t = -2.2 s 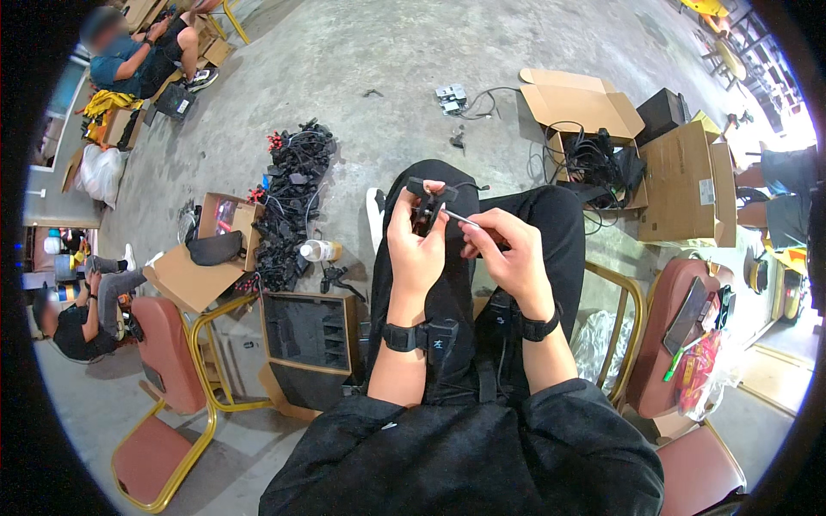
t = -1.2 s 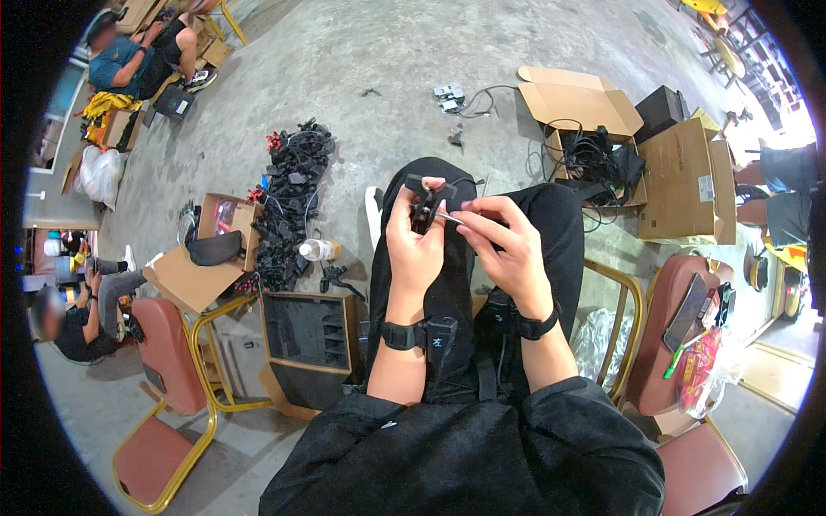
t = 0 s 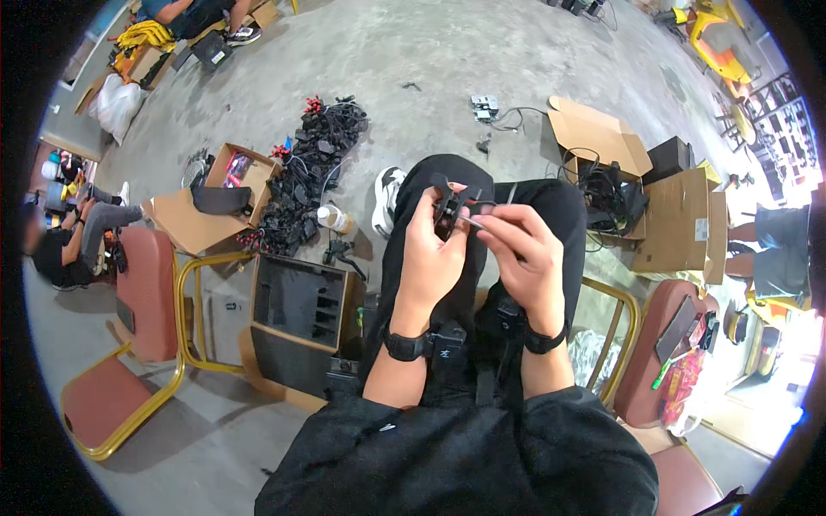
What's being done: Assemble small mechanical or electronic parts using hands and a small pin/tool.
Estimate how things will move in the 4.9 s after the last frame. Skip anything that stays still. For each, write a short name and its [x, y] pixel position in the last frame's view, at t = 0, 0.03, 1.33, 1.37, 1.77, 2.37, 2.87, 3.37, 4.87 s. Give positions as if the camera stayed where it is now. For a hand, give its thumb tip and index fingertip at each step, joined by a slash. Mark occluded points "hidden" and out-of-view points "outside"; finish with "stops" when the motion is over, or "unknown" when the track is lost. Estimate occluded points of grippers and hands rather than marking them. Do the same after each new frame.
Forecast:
black clamp mount: [450, 206] [452, 207] [439, 191] stops
silver hex key: [472, 222] [475, 223] [459, 194] [460, 195] [457, 195] stops
left hand: [470, 212]/[462, 189] [472, 213]/[465, 190] [453, 195]/[448, 182] stops
right hand: [487, 234]/[482, 217] [488, 236]/[484, 220] [471, 204]/[468, 188] [472, 204]/[469, 188] [469, 204]/[467, 196] [467, 204]/[466, 195] [469, 205]/[468, 190] [468, 206]/[463, 197] [463, 206]/[457, 199]

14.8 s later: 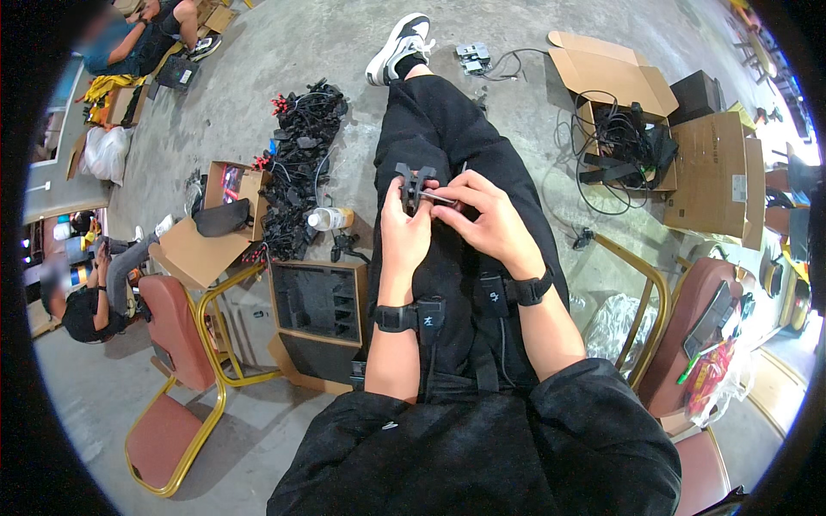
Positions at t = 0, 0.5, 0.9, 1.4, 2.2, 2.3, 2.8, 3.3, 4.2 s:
black clamp mount: [413, 186] [416, 181] [412, 172] [404, 210] hidden hidden outside outside outside
silver hex key: [441, 199] [435, 189] [433, 185] [428, 222] outside hidden outside [233, 320] outside
left hand: [433, 193]/[426, 182] [435, 186]/[430, 177] [422, 193]/[425, 163] [375, 219]/[408, 170] unknown
right hand: [445, 208]/[440, 194] [450, 192]/[439, 189] [446, 186]/[434, 186] [442, 231]/[431, 222] outside unknown

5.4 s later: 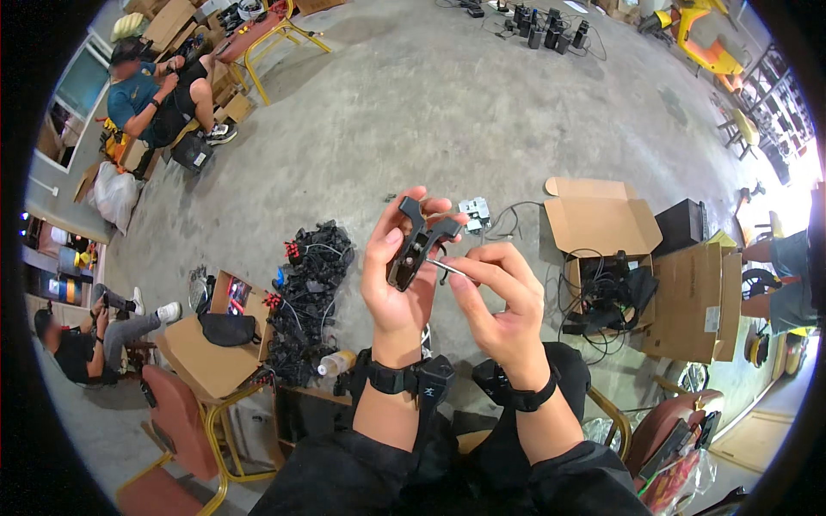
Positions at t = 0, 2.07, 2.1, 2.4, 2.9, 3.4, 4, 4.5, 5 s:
left hand: [387, 233]/[421, 188] [360, 230]/[425, 195] [360, 230]/[424, 196] [361, 226]/[416, 195] [375, 226]/[423, 197] [382, 233]/[426, 201] [372, 229]/[427, 200] [384, 228]/[438, 205] [377, 227]/[431, 204]
right hand: [457, 281]/[452, 257] [458, 278]/[459, 259] [459, 277]/[460, 259] [461, 277]/[460, 267] [455, 278]/[455, 256] [465, 267]/[446, 273] [447, 288]/[441, 274] [455, 286]/[447, 280] [440, 291]/[440, 270]

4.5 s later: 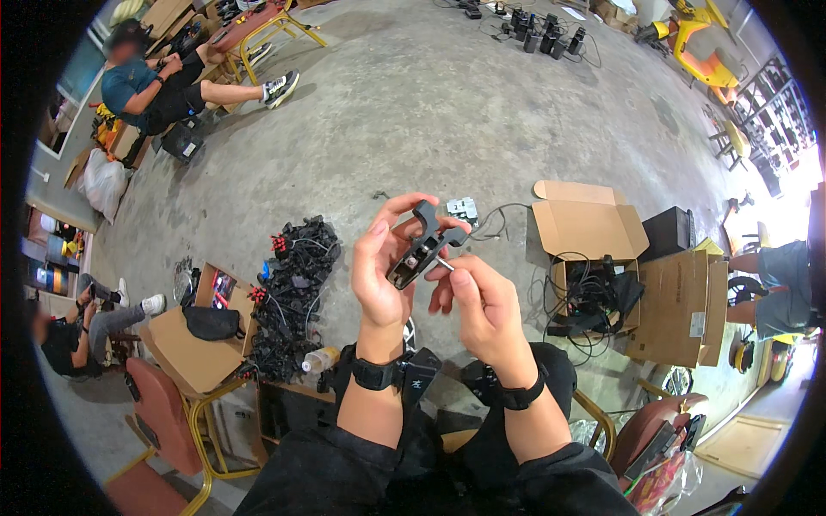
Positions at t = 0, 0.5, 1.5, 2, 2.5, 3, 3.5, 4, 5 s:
black clamp mount: [422, 248] [413, 245] [423, 245] [424, 246] [429, 247] [402, 245] [408, 250] [421, 252] [426, 244]
silver hex key: [447, 264] [435, 268] [446, 264] [455, 261] [450, 265] [428, 252] [429, 267] [502, 255] [492, 258]
left hand: [378, 221]/[432, 200] [371, 220]/[426, 200] [386, 229]/[431, 201] [401, 234]/[429, 193] [409, 238]/[437, 194] [376, 238]/[401, 194] [382, 240]/[409, 198] [399, 244]/[428, 201] [405, 233]/[432, 200]
right hand: [447, 283]/[439, 276] [431, 287]/[432, 266] [446, 277]/[434, 275] [464, 266]/[442, 289] [454, 270]/[450, 264] [442, 254]/[419, 277] [435, 275]/[422, 284] [437, 277]/[439, 267] [431, 279]/[444, 262]

